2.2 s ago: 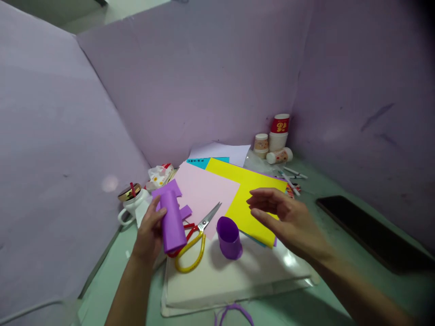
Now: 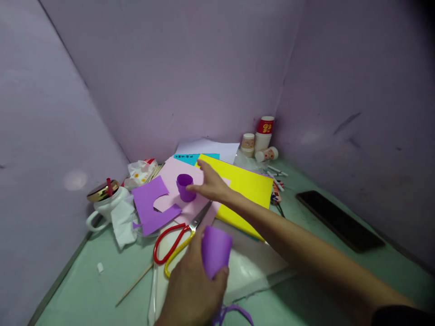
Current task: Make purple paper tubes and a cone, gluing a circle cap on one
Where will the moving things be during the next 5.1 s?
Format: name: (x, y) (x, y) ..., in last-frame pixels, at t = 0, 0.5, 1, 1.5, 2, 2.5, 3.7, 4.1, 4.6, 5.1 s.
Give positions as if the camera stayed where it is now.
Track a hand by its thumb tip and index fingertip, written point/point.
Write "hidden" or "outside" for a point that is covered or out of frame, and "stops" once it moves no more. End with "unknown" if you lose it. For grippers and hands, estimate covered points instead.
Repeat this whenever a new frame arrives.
long purple paper tube: (215, 254) (227, 239) (226, 238) (216, 232) (208, 231) (129, 216) hidden (211, 227) (228, 239) (226, 234)
purple paper sheet with cutout: (151, 206) (151, 206) (151, 206) (151, 206) (151, 206) (151, 206) (241, 274) (243, 256) (257, 267) (253, 246)
left hand: (219, 266)/(203, 226) (232, 255)/(213, 219) (237, 260)/(227, 233) (227, 243)/(221, 223) (211, 230)/(209, 224) (148, 224)/(142, 218) unknown
right hand: (188, 189)/(196, 163) (228, 274)/(216, 214) (224, 268)/(216, 224) (233, 229)/(218, 210) (222, 235)/(218, 231) (220, 229)/(220, 228) (271, 247)/(267, 241) (268, 220)/(256, 213) (270, 265)/(258, 247) (259, 264)/(254, 250)

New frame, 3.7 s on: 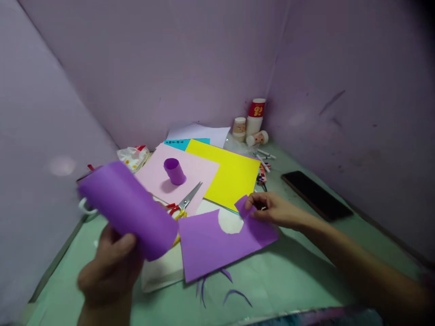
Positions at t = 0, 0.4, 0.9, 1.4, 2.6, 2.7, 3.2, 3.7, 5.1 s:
long purple paper tube: hidden (194, 203) (212, 214) (211, 210) (216, 217) (214, 218) (218, 217) hidden hidden
purple paper sheet with cutout: (221, 241) (227, 228) (237, 235) (235, 219) (199, 229) (196, 230) (176, 210) (176, 210) (229, 216)
right hand: (250, 218)/(247, 214) (251, 197)/(240, 192) (248, 233)/(239, 220) (240, 234)/(236, 223) (214, 233)/(201, 207) (215, 229)/(201, 207) (220, 224)/(205, 210) (216, 227)/(198, 206) (252, 244)/(239, 231)

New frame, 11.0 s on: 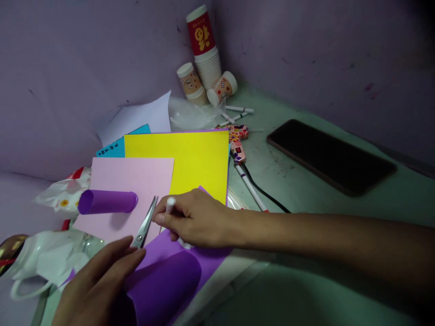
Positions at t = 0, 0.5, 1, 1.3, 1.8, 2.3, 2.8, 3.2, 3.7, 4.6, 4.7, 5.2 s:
long purple paper tube: hidden (144, 301) (161, 275) (170, 270) outside outside (103, 318) (144, 292) (149, 308) (174, 266) (168, 274) outside
purple paper sheet with cutout: (206, 258) (206, 258) (206, 258) (206, 258) (206, 258) (206, 258) (178, 300) (197, 270) outside stops
white marker with teal tip: (177, 222) (193, 229) (187, 258) (194, 273) (154, 277) (165, 294) (188, 236) (200, 232) (188, 254) (198, 256) (204, 248) (191, 230)
right hand: (155, 219)/(156, 228) (190, 271)/(162, 238) (192, 305)/(166, 264) (184, 321)/(166, 268) outside/(139, 278) outside/(152, 287) (166, 255)/(174, 230) (180, 241)/(182, 226) outside/(160, 256) (167, 299)/(173, 219) (176, 271)/(174, 218) (187, 252)/(184, 212)

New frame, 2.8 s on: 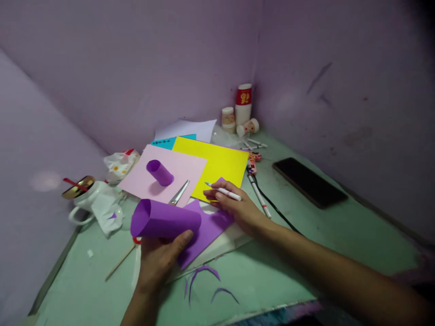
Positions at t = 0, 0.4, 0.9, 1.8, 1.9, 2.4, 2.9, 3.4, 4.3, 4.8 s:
long purple paper tube: (167, 221) (186, 220) (196, 220) (214, 204) (213, 204) (188, 222) (168, 225) (178, 207) (203, 213) (205, 213)
purple paper sheet with cutout: (207, 229) (222, 216) (177, 259) (177, 259) (177, 259) (177, 259) (201, 238) (211, 219) (224, 215) (229, 216)
white marker with teal tip: (225, 191) (229, 196) (225, 198) (232, 198) (235, 196) (231, 185) (219, 219) (225, 219) (226, 217) (229, 200)
left hand: (191, 228)/(178, 211) (210, 228)/(188, 208) (211, 230)/(200, 223) (179, 228)/(177, 222) (192, 239)/(183, 216) (187, 244)/(173, 216) (167, 235)/(154, 209) (183, 215)/(172, 193) (207, 221)/(198, 193) unknown
right hand: (214, 194)/(213, 190) (220, 193)/(216, 192) (214, 224)/(210, 194) (215, 209)/(211, 187) (221, 200)/(211, 187) (228, 192)/(225, 179) (223, 247)/(209, 224) (232, 230)/(221, 224) (235, 224)/(221, 219) (228, 210)/(217, 195)

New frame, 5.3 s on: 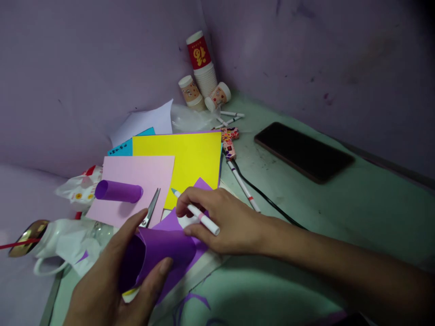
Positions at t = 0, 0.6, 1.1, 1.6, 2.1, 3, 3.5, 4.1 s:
long purple paper tube: (158, 254) (151, 265) stops
white marker with teal tip: (197, 213) (187, 233) (194, 221) (197, 206) (191, 205) (193, 211) (195, 211) (197, 216)
left hand: (163, 252)/(143, 212) (168, 272)/(128, 221) (183, 259)/(158, 237) (183, 257)/(168, 233) (179, 256)/(160, 235) (184, 258)/(161, 231) (182, 257)/(163, 234) (184, 256)/(161, 229)
right hand: (187, 229)/(177, 218) (186, 269)/(168, 235) (191, 238)/(178, 223) (179, 206)/(184, 228) (176, 204)/(185, 218) (178, 212)/(187, 226) (180, 213)/(189, 227) (182, 219)/(192, 232)

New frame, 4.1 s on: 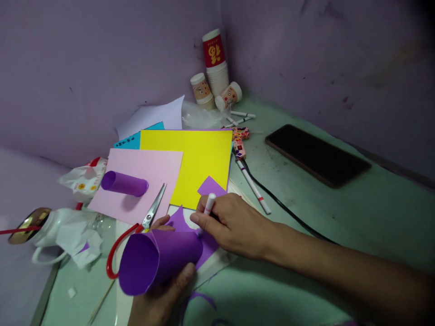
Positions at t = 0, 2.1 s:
long purple paper tube: (160, 258) (147, 269)
white marker with teal tip: (207, 212) (119, 273)
left hand: (193, 253)/(167, 224) (178, 276)/(171, 240)
right hand: (192, 215)/(200, 229) (120, 297)/(90, 280)

